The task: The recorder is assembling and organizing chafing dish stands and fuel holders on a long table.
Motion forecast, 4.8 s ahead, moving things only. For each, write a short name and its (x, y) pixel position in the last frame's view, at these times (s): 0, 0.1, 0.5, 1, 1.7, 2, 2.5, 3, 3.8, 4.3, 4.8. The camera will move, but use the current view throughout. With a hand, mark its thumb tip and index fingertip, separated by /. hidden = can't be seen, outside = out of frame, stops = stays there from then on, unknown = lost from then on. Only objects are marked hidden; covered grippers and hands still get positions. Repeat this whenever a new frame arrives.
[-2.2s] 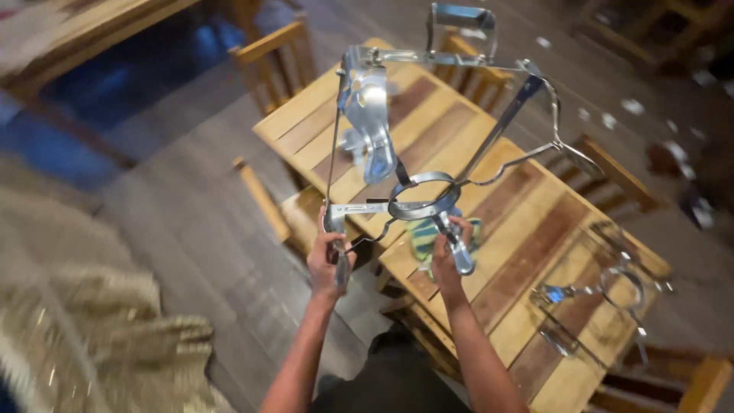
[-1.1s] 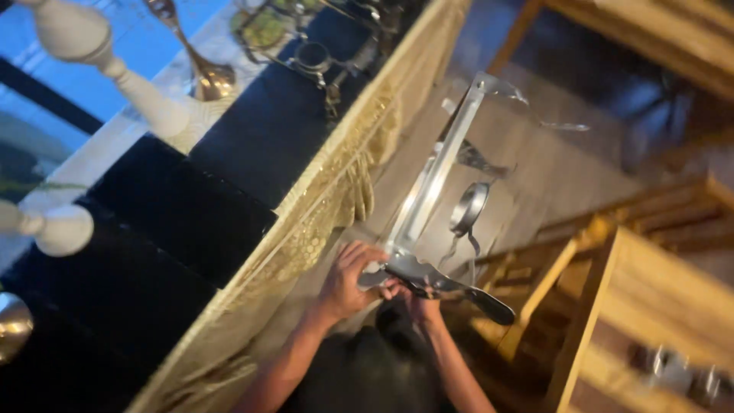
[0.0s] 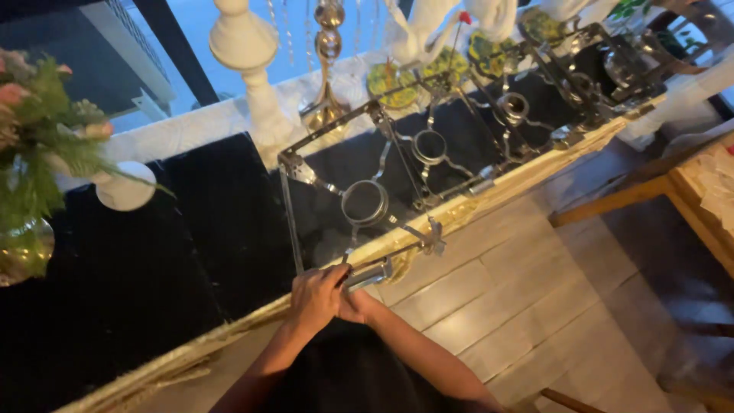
rectangular steel chafing dish stand: (365, 203) (352, 192) (330, 177) (340, 171) (351, 161) (370, 163) (360, 176) (343, 172) (351, 182) (346, 185) (380, 199)
left hand: (343, 283)/(347, 269) (331, 268)/(337, 253) (319, 239)/(326, 229) (342, 245)/(351, 233) (358, 229)/(358, 208) (408, 212)/(408, 180) (386, 226)/(397, 198) (380, 212)/(377, 231) (396, 231)/(392, 239) (381, 233)/(372, 242) (449, 290)/(455, 278)
right hand: (337, 272)/(317, 279) (331, 260)/(309, 270) (323, 259)/(312, 265) (391, 234)/(382, 239) (403, 226)/(396, 224) (457, 314)/(451, 308) (447, 353)/(442, 348) (392, 252)/(387, 249) (402, 235)/(395, 228) (406, 255)/(402, 246) (469, 345)/(467, 334)

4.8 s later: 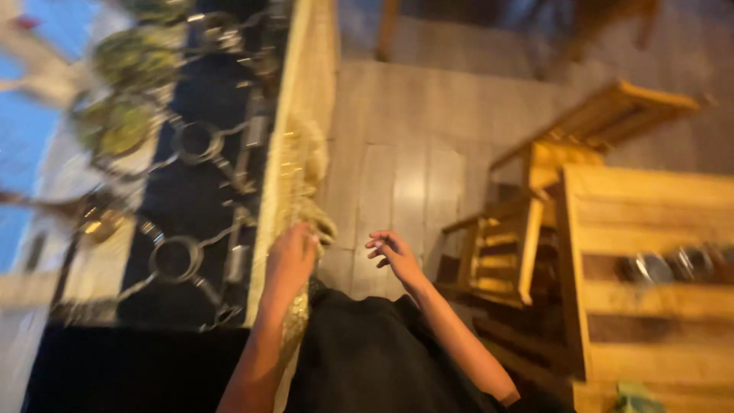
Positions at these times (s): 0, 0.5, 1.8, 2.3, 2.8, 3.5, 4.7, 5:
rectangular steel chafing dish stand: hidden outside outside outside outside outside (564, 365) (387, 369)
green and blue striped cloth: (638, 399) (638, 399) (638, 399) (638, 399) outside outside hidden hidden
left hand: (313, 239)/(308, 226) (465, 294)/(462, 278) (533, 377)/(541, 364) outside outside outside outside outside
right hand: (379, 243)/(372, 237) (509, 307)/(504, 298) (562, 404)/(559, 395) outside outside outside outside outside

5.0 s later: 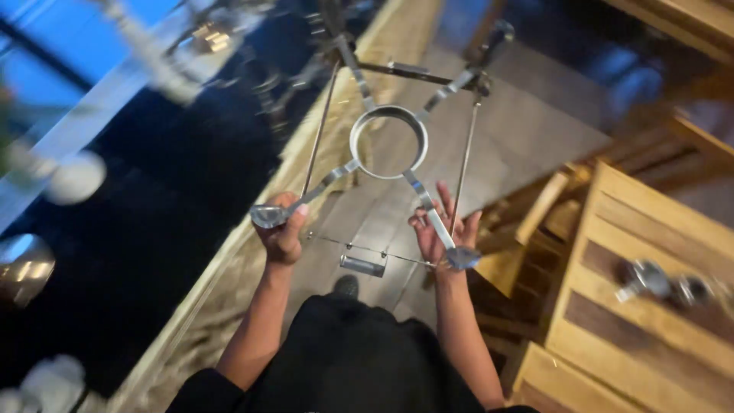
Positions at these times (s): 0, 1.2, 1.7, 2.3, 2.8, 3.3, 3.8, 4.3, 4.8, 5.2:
rectangular steel chafing dish stand: (388, 143) (192, 156) (173, 161) (155, 176) (177, 164) (168, 156) (174, 155) (177, 156) (172, 175) (136, 219)
left hand: (301, 208)/(285, 226) (169, 266)/(161, 260) (141, 172)/(132, 168) (106, 195)/(98, 187) (117, 185)/(117, 180) (117, 188)/(120, 183) (121, 184)/(110, 188) (166, 202)/(135, 206) (169, 232)/(144, 227) (122, 281)/(98, 278)
right hand: (475, 213)/(435, 186) (209, 170)/(210, 175) (165, 196)/(168, 185) (187, 143)/(186, 130) (229, 140)/(239, 152) (230, 135)/(231, 129) (249, 141)/(249, 130) (253, 148)/(251, 137) (255, 163)/(247, 148) (227, 201)/(213, 188)

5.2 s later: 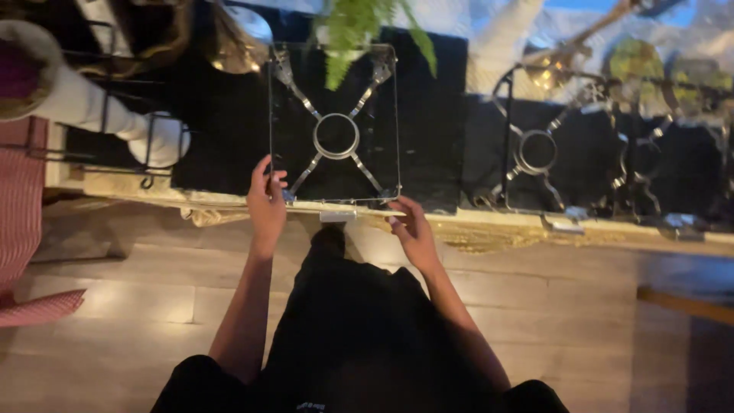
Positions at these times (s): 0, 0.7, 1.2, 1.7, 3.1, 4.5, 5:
rectangular steel chafing dish stand: (536, 151) (536, 151) (536, 151) (540, 153) (478, 144) stops
rectangular steel chafing dish stand: (335, 135) (324, 125) stops
rectangular steel chafing dish stand: (645, 158) (645, 158) (645, 158) (645, 158) (645, 158) (661, 167) (636, 170)
left hand: (277, 176)/(269, 156) (253, 159)/(240, 134) (374, 138)/(376, 126) (510, 173)/(498, 179) (440, 160)/(433, 172) (677, 203)/(668, 175) (626, 194)/(638, 183)
right hand: (394, 220)/(400, 199) (390, 190)/(390, 185) (460, 180)/(454, 169) (568, 218)/(570, 214) (497, 202)/(498, 200) (703, 227)/(706, 215) (687, 234)/(681, 234)

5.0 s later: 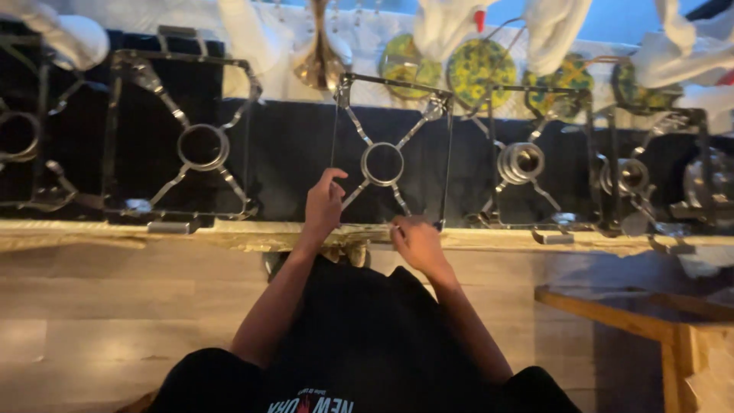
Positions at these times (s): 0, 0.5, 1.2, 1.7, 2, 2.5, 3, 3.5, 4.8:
rectangular steel chafing dish stand: (382, 163) (349, 155) (353, 155) (360, 158) stops
steel chafing dish stand with fuel cup: (521, 162) (521, 162) (521, 162) (521, 162) (521, 162) (521, 162) (525, 165) (493, 158) (504, 162)
left hand: (336, 188)/(343, 176) (297, 185)/(303, 173) (309, 182)/(307, 171) (319, 182)/(314, 166) (318, 178)/(306, 152) (507, 198)/(512, 189) (506, 205)/(504, 178) (468, 196)/(468, 172) (574, 230)/(577, 202)
right hand: (393, 227)/(396, 228) (353, 218)/(361, 218) (358, 218)/(362, 218) (366, 220)/(370, 216) (454, 224)/(457, 216) (575, 206)/(585, 195) (578, 211)/(582, 201) (561, 215)/(550, 201) (599, 217)/(610, 195)

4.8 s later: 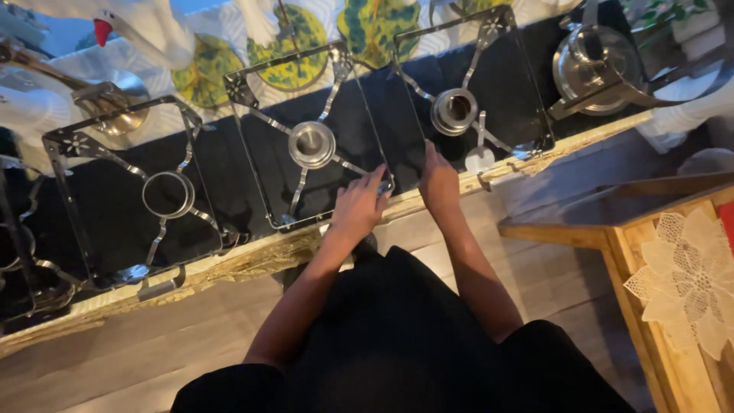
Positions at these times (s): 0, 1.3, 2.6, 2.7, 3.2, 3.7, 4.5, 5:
steel chafing dish stand with fuel cup: (454, 111) (343, 197) hidden hidden hidden hidden hidden hidden
left hand: (387, 197)/(381, 165) (194, 321)/(169, 309) outside outside outside outside outside outside
right hand: (429, 166)/(429, 139) (226, 287)/(201, 281) outside outside outside outside outside outside

